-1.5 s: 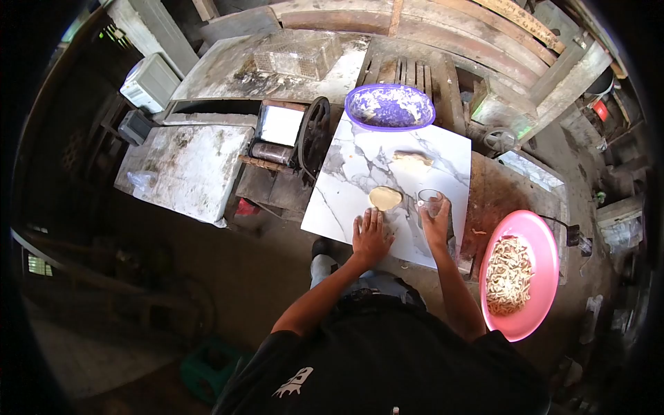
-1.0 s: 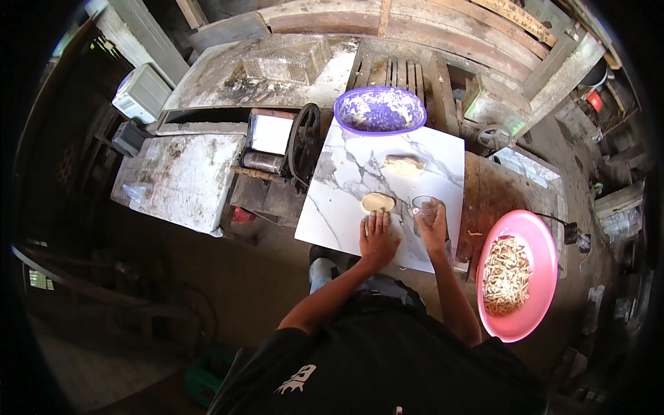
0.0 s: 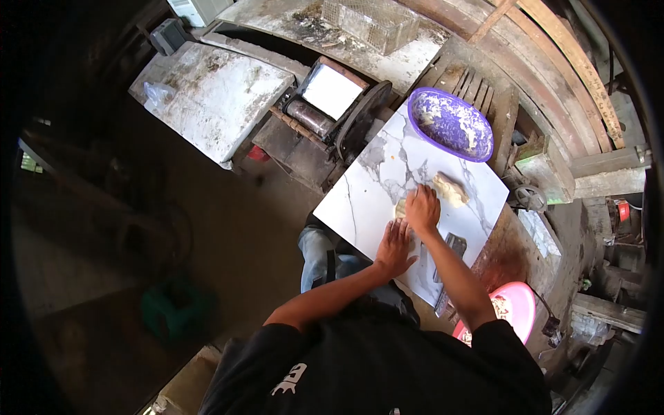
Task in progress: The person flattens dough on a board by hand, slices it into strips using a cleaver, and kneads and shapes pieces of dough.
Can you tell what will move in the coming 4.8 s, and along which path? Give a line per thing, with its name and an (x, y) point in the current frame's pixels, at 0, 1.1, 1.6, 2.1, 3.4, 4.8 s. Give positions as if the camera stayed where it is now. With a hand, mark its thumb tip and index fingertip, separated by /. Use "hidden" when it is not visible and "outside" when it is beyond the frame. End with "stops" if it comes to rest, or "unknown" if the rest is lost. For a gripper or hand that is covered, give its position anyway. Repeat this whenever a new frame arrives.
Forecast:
clear drinking glass: (413, 199) (406, 205) (404, 201) (416, 177) (454, 223) (430, 204)
left hand: (414, 257)/(408, 227) (401, 254)/(396, 224) (405, 253)/(397, 223) (401, 253)/(398, 225) (408, 207)/(417, 191) (380, 236)/(401, 212)
right hand: (412, 193)/(418, 188) (405, 196)/(408, 196) (400, 189)/(406, 192) (411, 167)/(415, 173) (458, 212)/(457, 221) (430, 194)/(442, 203)

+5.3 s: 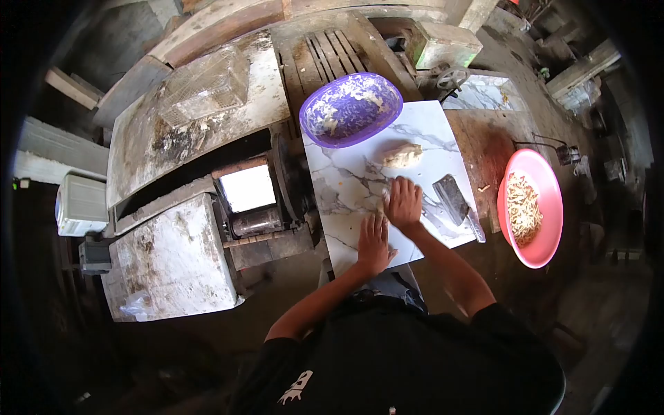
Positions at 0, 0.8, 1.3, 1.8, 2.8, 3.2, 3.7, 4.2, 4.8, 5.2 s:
clear drinking glass: (391, 197) (393, 202) (387, 193) (391, 218) (406, 188) (385, 210) (367, 190) (390, 223) (372, 218) (354, 200)
flattened dough piece: (385, 211) (387, 210) (390, 214) (405, 207) (397, 212) (399, 212) (402, 211) (397, 208) (401, 206) (395, 217)
left hand: (397, 251)/(384, 219) (393, 255)/(377, 226) (372, 246)/(369, 228) (369, 237)/(363, 233) (433, 217)/(406, 207) (435, 222)/(407, 212) (418, 224)/(393, 215) (428, 231)/(404, 225) (433, 232)/(405, 224) (428, 229)/(401, 221)
right hand: (384, 193)/(393, 177) (390, 193)/(393, 192) (380, 187)/(389, 193) (386, 217)/(389, 215) (402, 196)/(401, 180) (380, 216)/(380, 202) (354, 184)/(358, 179) (386, 223)/(380, 216) (356, 212)/(360, 207) (345, 193)/(350, 194)

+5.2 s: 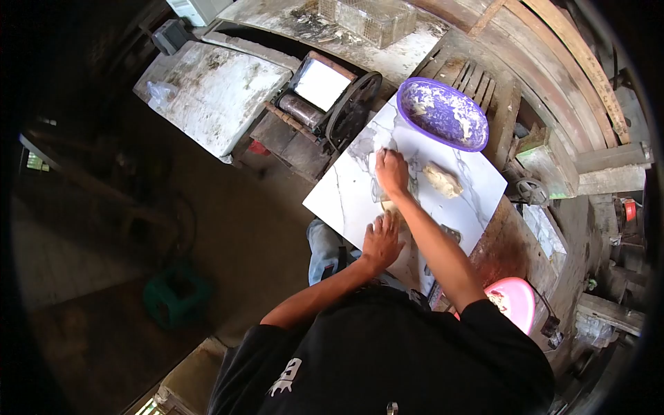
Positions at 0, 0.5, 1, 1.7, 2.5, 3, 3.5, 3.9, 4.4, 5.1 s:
clear drinking glass: (380, 164) (390, 240) (409, 166) (400, 210) (395, 209) (430, 179) (399, 219) (465, 217) (471, 211) (471, 211)
flattened dough piece: (393, 204) (404, 204) (400, 204) (400, 192) (398, 191) (401, 201) (410, 201) (418, 205) (419, 209) (408, 208)
left hand: (405, 245)/(393, 217) (378, 260)/(373, 238) (381, 239)/(380, 204) (360, 239)/(374, 208) (364, 217)/(366, 204) (378, 228)/(392, 196) (391, 196)/(398, 176) (411, 219)/(424, 201) (413, 209)/(428, 200) (415, 203)/(424, 203)
right hand: (379, 150)/(382, 158) (387, 239)/(399, 219) (406, 159)/(415, 153) (397, 205)/(412, 193) (392, 205)/(414, 199) (432, 173)/(434, 178) (392, 230)/(409, 215) (451, 216)/(475, 218) (456, 217)/(478, 225) (414, 215)/(419, 216)

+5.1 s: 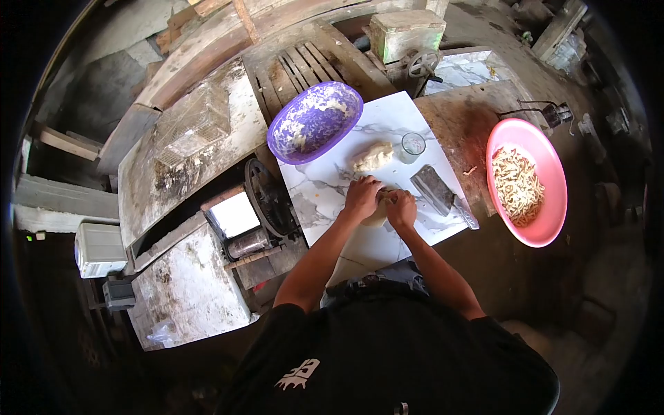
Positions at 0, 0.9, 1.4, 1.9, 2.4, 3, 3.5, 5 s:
steel cleaver: (434, 190) (434, 190) (434, 190) (434, 190) (434, 190) (434, 190) (434, 190) (379, 205)
left hand: (378, 194)/(383, 187) (359, 214)/(366, 200) (377, 215)/(374, 194) (376, 227)/(372, 205) (387, 234)/(376, 214) (377, 219)/(371, 199) (393, 228)/(379, 210) (377, 212)/(375, 200)
right hand: (388, 200)/(392, 195) (380, 223)/(379, 213) (388, 219)/(392, 198) (387, 212)/(388, 195) (377, 210)/(373, 192) (387, 215)/(382, 197) (426, 194)/(428, 179) (402, 232)/(402, 218)

